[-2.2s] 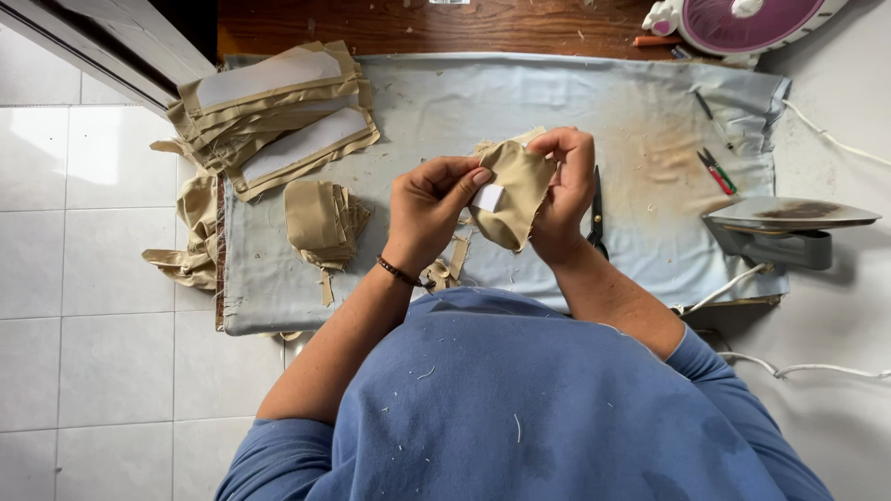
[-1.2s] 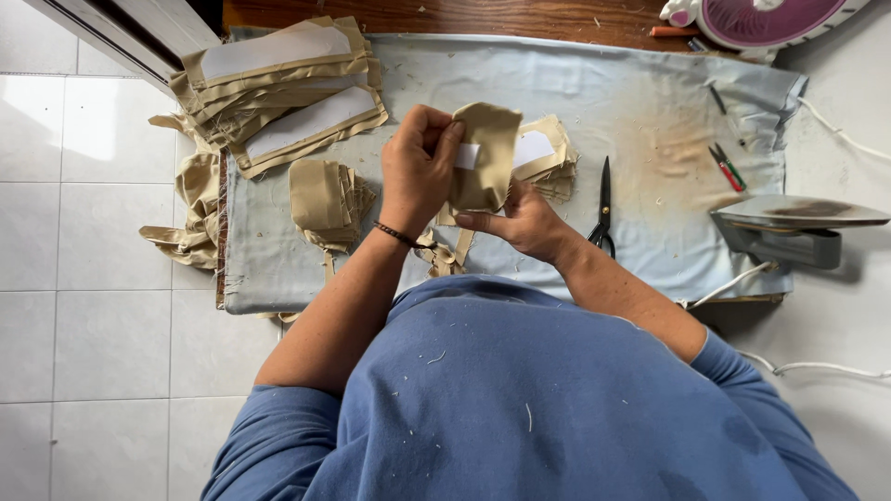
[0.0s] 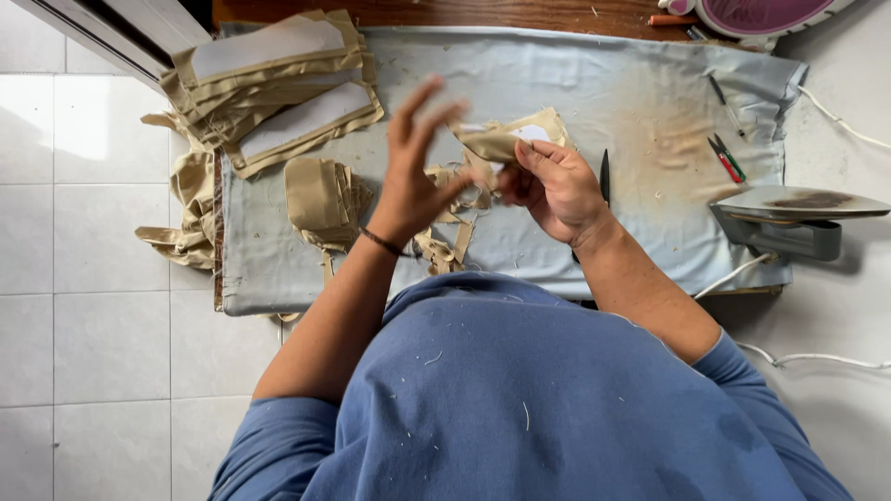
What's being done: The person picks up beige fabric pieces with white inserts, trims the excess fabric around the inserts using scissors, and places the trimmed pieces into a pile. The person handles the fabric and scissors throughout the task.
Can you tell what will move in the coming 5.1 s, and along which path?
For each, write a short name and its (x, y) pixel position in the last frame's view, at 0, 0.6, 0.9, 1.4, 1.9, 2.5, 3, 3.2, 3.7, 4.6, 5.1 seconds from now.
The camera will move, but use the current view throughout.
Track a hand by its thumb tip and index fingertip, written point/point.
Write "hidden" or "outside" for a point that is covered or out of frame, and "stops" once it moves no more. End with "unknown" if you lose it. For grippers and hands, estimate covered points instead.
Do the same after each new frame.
beige fabric flap with white square tab: (493, 143) (488, 189) (485, 194) (482, 165) (470, 155) (437, 168) (401, 204) (322, 167) (314, 191) (320, 205) (320, 205)
beige fabric piece with white insert: (533, 132) (533, 132) (533, 132) (533, 132) (533, 132) (533, 132) (533, 132) (533, 132) (533, 132) (526, 130) (451, 150)
left hand: (486, 180)/(464, 107) (484, 170)/(479, 162) (483, 176)/(475, 168) (442, 143)/(438, 139) (431, 127)/(427, 130) (406, 151)/(404, 150) (401, 195)/(398, 185) (324, 181)/(310, 176) (349, 198)/(322, 163) (412, 203)/(399, 182) (446, 163)/(444, 148)
right hand: (520, 145)/(500, 157) (492, 175)/(508, 135) (485, 171)/(496, 144) (525, 126)/(522, 140) (513, 117)/(511, 129) (491, 133)/(491, 140) (423, 161)/(430, 164) (424, 134)/(420, 115) (503, 168)/(503, 156) (542, 142)/(557, 133) (506, 143)/(532, 119)

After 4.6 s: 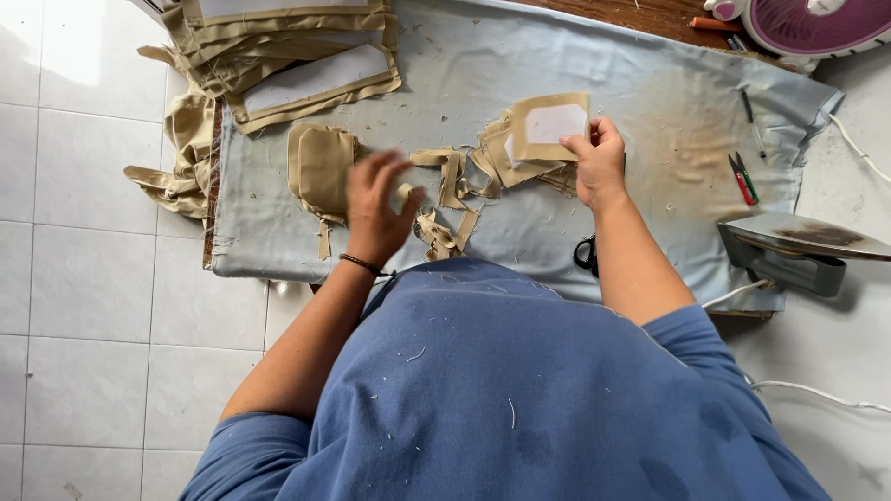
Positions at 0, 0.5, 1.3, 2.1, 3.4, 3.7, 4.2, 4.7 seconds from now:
beige fabric piece with white insert: (550, 127) (474, 143) (417, 100) (367, 89) (383, 101) (394, 106) (412, 116) (410, 101)
large black scissors: (596, 239) (596, 239) (612, 222) (534, 199) (492, 182) (494, 180) (500, 172) (508, 177)
left hand: (420, 188)/(410, 164) (462, 150)/(461, 133) (415, 102)/(428, 88) (391, 90)/(393, 73) (420, 105)/(418, 86) (425, 113)/(427, 97) (445, 124)/(442, 107) (429, 111)/(419, 87)
right hand: (562, 138)/(579, 132) (529, 139)/(560, 117) (591, 246)/(609, 248) (539, 254)/(526, 227) (483, 229)/(501, 231) (482, 232)/(502, 230) (482, 222)/(502, 228) (496, 233)/(514, 230)

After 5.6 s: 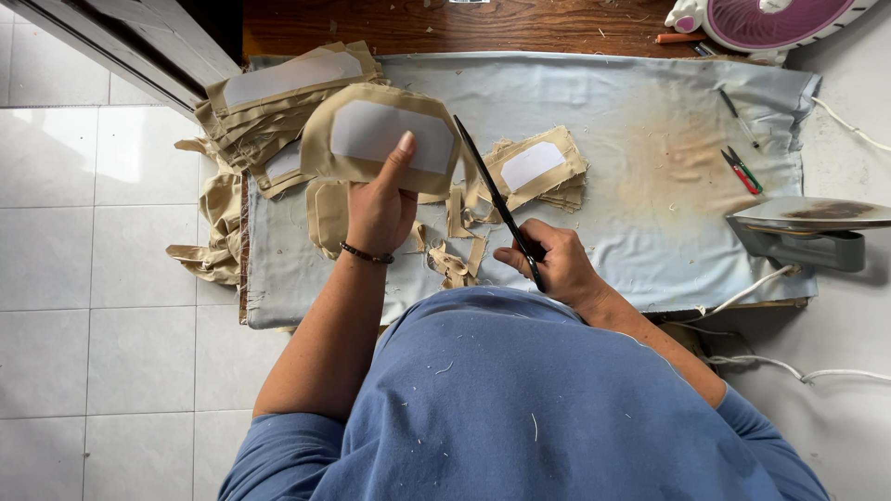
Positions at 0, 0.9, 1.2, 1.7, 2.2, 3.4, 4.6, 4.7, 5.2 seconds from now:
beige fabric piece with white insert: (387, 136) (411, 148) (415, 150) (434, 158) (446, 165) (446, 187) (435, 205) (437, 205) (442, 214)
large black scissors: (500, 203) (505, 208) (503, 206) (506, 204) (509, 205) (512, 212) (520, 222) stops
left hand: (406, 140)/(393, 117) (445, 166)/(432, 137) (450, 173)/(436, 144) (433, 140)/(430, 133) (447, 151)/(443, 142) (454, 156)/(448, 165) (469, 188)/(459, 143) (469, 189)/(460, 142) (467, 178)/(460, 179)
right hand: (497, 249)/(518, 252) (507, 258)/(531, 252) (505, 254)/(527, 253) (501, 254)/(524, 249) (501, 253)/(523, 251) (511, 262)/(534, 258) (530, 272)/(550, 263) (530, 270)/(551, 264) (522, 271)/(544, 262)

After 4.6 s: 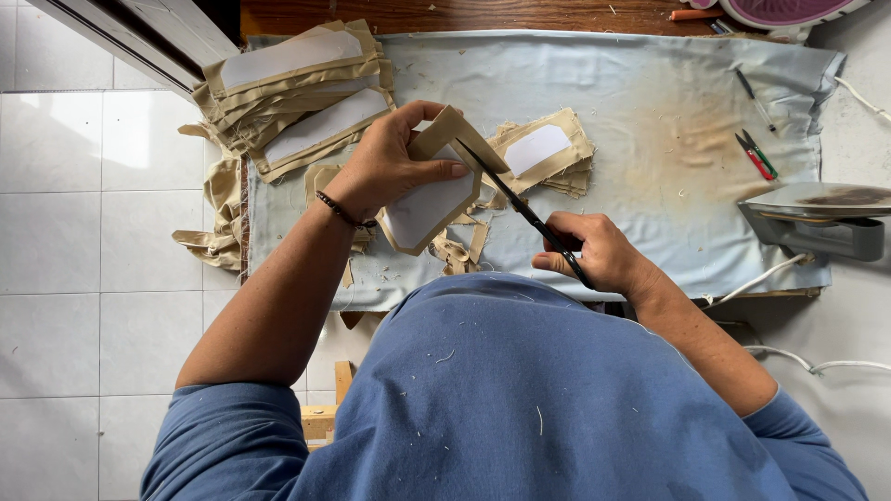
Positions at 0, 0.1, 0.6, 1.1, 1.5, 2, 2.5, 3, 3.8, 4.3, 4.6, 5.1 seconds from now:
beige fabric piece with white insert: (432, 188) (433, 188) (439, 198) (438, 205) (454, 174) (488, 174) (473, 182) (461, 193) (459, 185) (484, 205) (493, 215) (517, 209)
large black scissors: (519, 206) (521, 206) (515, 204) (506, 206) (614, 202) (633, 212) stops
left hand: (466, 171)/(457, 123) (467, 172)/(457, 123) (465, 160)/(458, 162) (455, 161)/(452, 174) (424, 138)/(435, 145) (458, 149)/(470, 145) (490, 185)/(471, 183) (457, 176)/(457, 156) (459, 162)/(459, 141) (468, 195)/(467, 182) (483, 193)/(473, 189) (490, 172)/(491, 190)
right hand: (530, 259)/(551, 250) (530, 256)/(552, 250) (522, 257)/(545, 248) (511, 255)/(537, 248) (586, 216)/(611, 226) (520, 183)/(540, 150) (470, 206)/(490, 169) (471, 200)/(471, 185) (435, 229)/(467, 165) (501, 180)/(478, 162) (491, 196)/(488, 165) (523, 196)/(515, 162)

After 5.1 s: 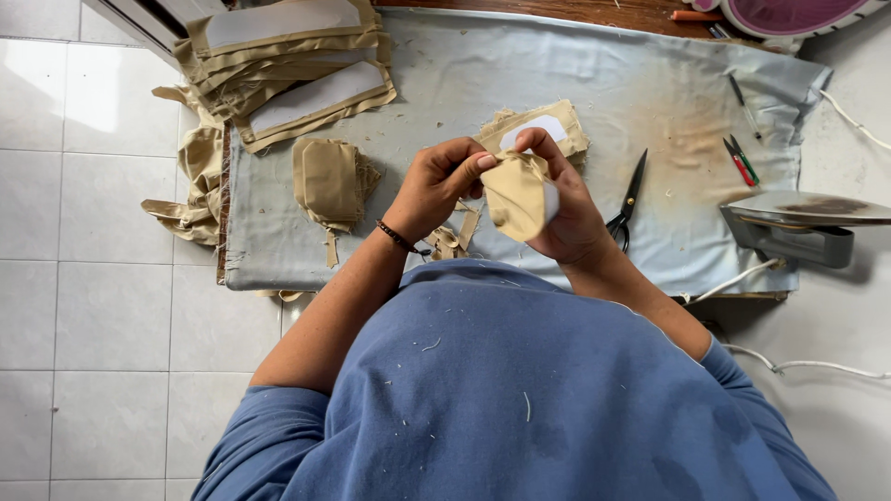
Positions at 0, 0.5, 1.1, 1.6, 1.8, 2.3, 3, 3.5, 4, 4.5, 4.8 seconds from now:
beige fabric piece with white insert: (518, 195) (507, 186) (500, 184) (497, 179) (503, 180) (500, 160) (531, 145) (508, 147) (504, 131) (483, 128) (473, 155)
left hand: (493, 155)/(493, 174) (504, 186)/(504, 178) (478, 168)/(476, 160) (487, 187)/(467, 121) (488, 194)/(469, 120) (497, 137)/(469, 117) (528, 190)/(508, 174) (505, 172)/(492, 160) (477, 141)/(462, 154) (450, 109)/(432, 95) (465, 121)/(455, 96)
right hand: (527, 181)/(519, 147) (507, 156)/(523, 130) (512, 187)/(513, 194) (509, 156)/(515, 163) (513, 158)/(517, 163) (488, 184)/(516, 189) (551, 125)/(560, 131) (516, 124)/(524, 121) (541, 136)/(533, 132) (501, 154)/(518, 134) (499, 138)/(493, 138)

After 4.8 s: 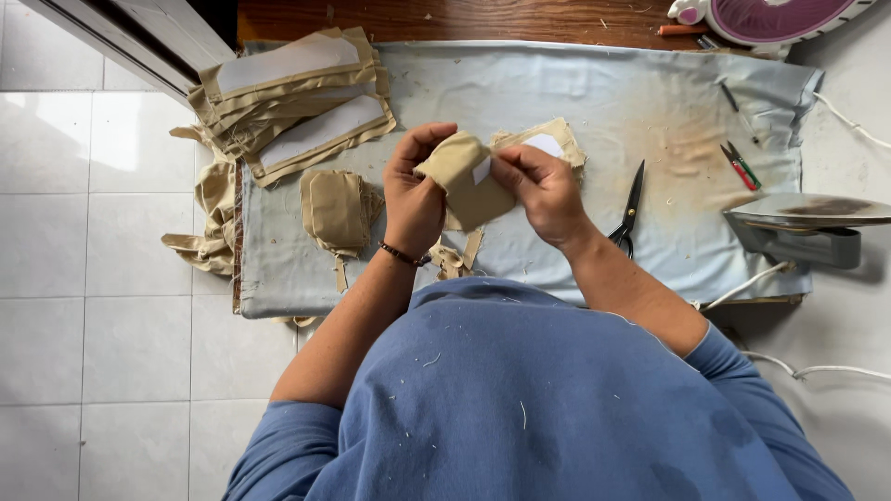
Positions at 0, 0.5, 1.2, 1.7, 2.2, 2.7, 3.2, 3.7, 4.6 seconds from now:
beige fabric piece with white insert: (468, 180) (446, 185) (486, 207) (484, 210) (466, 221) (479, 177) (479, 182) (468, 170) (444, 185)
left hand: (457, 149)/(447, 126) (439, 149)/(440, 136) (449, 179)/(483, 159) (469, 167)/(476, 163) (477, 167)/(485, 160) (444, 164)/(447, 151) (428, 156)/(432, 158) (421, 161)/(430, 163) (396, 185)/(395, 184)
right hand: (491, 162)/(486, 163) (473, 197)/(489, 192) (501, 160)/(503, 167) (503, 158)/(502, 176) (485, 191)/(483, 173) (510, 147)/(515, 150) (514, 148)/(517, 164) (498, 147)/(504, 149) (480, 175)/(487, 169)

